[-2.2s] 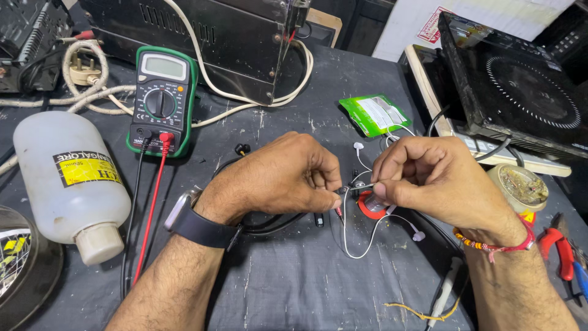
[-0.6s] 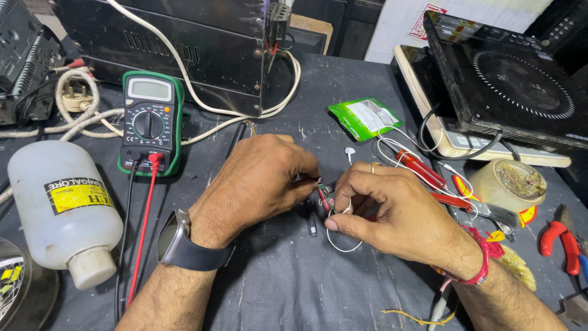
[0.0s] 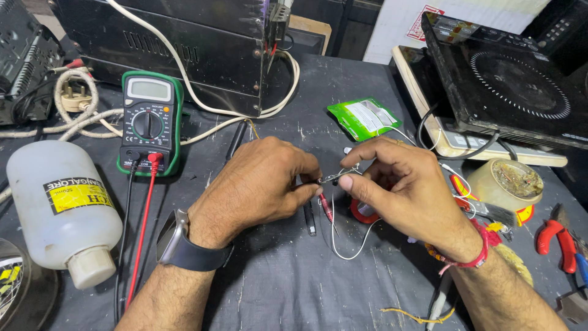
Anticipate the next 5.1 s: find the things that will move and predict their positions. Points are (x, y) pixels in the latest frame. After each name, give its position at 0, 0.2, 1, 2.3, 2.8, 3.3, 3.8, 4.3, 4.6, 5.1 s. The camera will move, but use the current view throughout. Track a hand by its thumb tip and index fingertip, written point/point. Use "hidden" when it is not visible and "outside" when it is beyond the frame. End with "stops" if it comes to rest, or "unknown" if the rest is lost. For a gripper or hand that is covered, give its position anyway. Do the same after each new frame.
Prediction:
small green circuit board with earphone wires: (331, 177) (333, 175) (323, 167) (297, 161) stops
red spool of solder wire: (366, 208) (366, 208) (366, 208) (366, 208) (366, 208) (380, 195) (400, 161) (380, 154) (375, 155) (384, 153)
left hand: (316, 193)/(316, 181) (322, 196)/(319, 186) (310, 197)/(308, 192) (217, 161)/(209, 148) (247, 144)/(242, 134) (289, 153)/(281, 152) (296, 163)/(290, 157) (295, 174)/(292, 151) (292, 178)/(292, 154) (297, 174)/(297, 157)
right hand: (344, 186)/(347, 167) (345, 177)/(342, 154) (344, 169)/(344, 137) (335, 183)/(340, 168) (355, 195)/(368, 158) (378, 202)/(377, 175) (405, 161)/(412, 141) (381, 155)/(381, 132) (380, 156)/(372, 129) (369, 152)/(373, 131)

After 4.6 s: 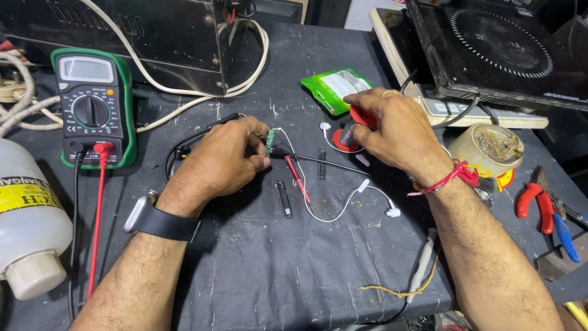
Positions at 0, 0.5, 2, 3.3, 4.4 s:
small green circuit board with earphone wires: (270, 142) (274, 141) (279, 147) stops
left hand: (265, 161)/(264, 135) (269, 156)/(269, 138) (277, 150)/(267, 168) (274, 154)/(274, 167) (274, 153)/(271, 172)
right hand: (359, 130)/(349, 101) (344, 127)/(347, 102) (290, 170)/(301, 161) (291, 171)/(298, 158) (290, 173)/(296, 158)

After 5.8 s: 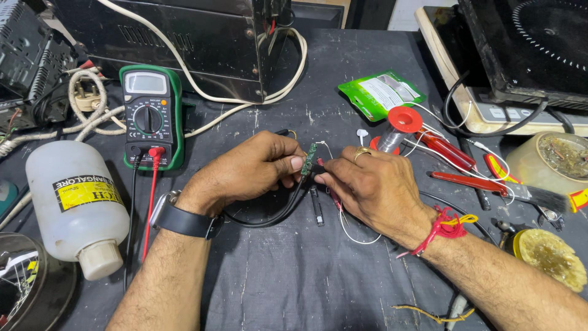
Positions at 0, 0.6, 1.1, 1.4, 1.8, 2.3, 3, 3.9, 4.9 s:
small green circuit board with earphone wires: (309, 158) (310, 154) (312, 153) (313, 154) (313, 155) (312, 156) (312, 157) (310, 162) (241, 164)
left hand: (308, 159)/(306, 175) (310, 168)/(310, 168) (309, 167)/(313, 164) (310, 166)/(313, 164) (309, 168)/(312, 166) (308, 168)/(311, 167) (307, 171)/(310, 168) (303, 175)/(306, 174) (249, 180)/(251, 180)
right hand: (319, 180)/(328, 167) (318, 180)/(331, 171) (319, 181)/(334, 172) (318, 180)/(332, 172) (317, 183)/(332, 175) (316, 183)/(331, 175) (316, 186)/(331, 177) (360, 147)/(373, 134) (541, 288)/(579, 227)

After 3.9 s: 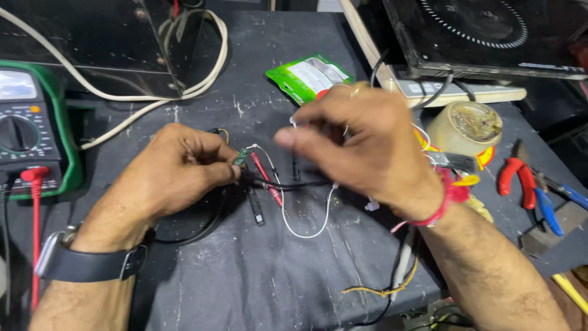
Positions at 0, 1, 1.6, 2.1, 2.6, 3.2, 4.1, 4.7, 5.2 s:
small green circuit board with earphone wires: (242, 158) (176, 166) (175, 164) (192, 173) (228, 163) (233, 169) (201, 161) (216, 165) (225, 166)
round yellow tin of flux: (479, 211) (466, 213) (502, 216) (506, 218) (487, 225) stops
left hand: (235, 174)/(239, 172) (187, 183)/(190, 182) (185, 177)/(187, 182) (186, 187)/(190, 180) (215, 180)/(215, 181) (227, 186)/(230, 185) (197, 178)/(198, 172) (210, 186)/(213, 181) (218, 184)/(219, 184)
right hand: (287, 139)/(300, 122) (467, 249)/(491, 189) (508, 251)/(534, 200) (507, 223)/(505, 193) (492, 206)/(479, 192) (483, 200)/(477, 194) (460, 187)/(458, 180) (463, 193)/(442, 180) (463, 156)/(449, 146)

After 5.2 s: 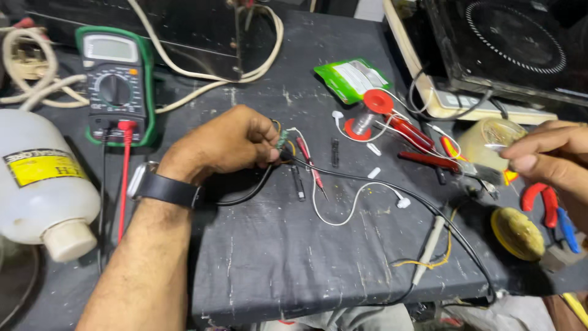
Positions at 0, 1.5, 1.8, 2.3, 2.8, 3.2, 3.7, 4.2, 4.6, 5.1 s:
thin metal pin: (496, 147) (290, 151) stops
right hand: (508, 159)/(495, 149) (297, 157)/(303, 152) stops

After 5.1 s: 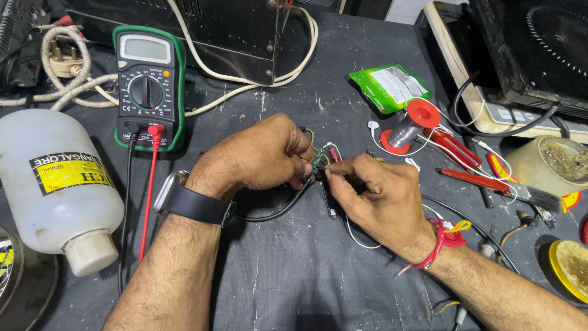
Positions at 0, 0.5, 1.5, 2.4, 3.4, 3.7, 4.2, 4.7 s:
right hand: (335, 177)/(337, 171) (335, 174)/(339, 171) (382, 171)/(378, 165) (334, 165)/(339, 160) stops

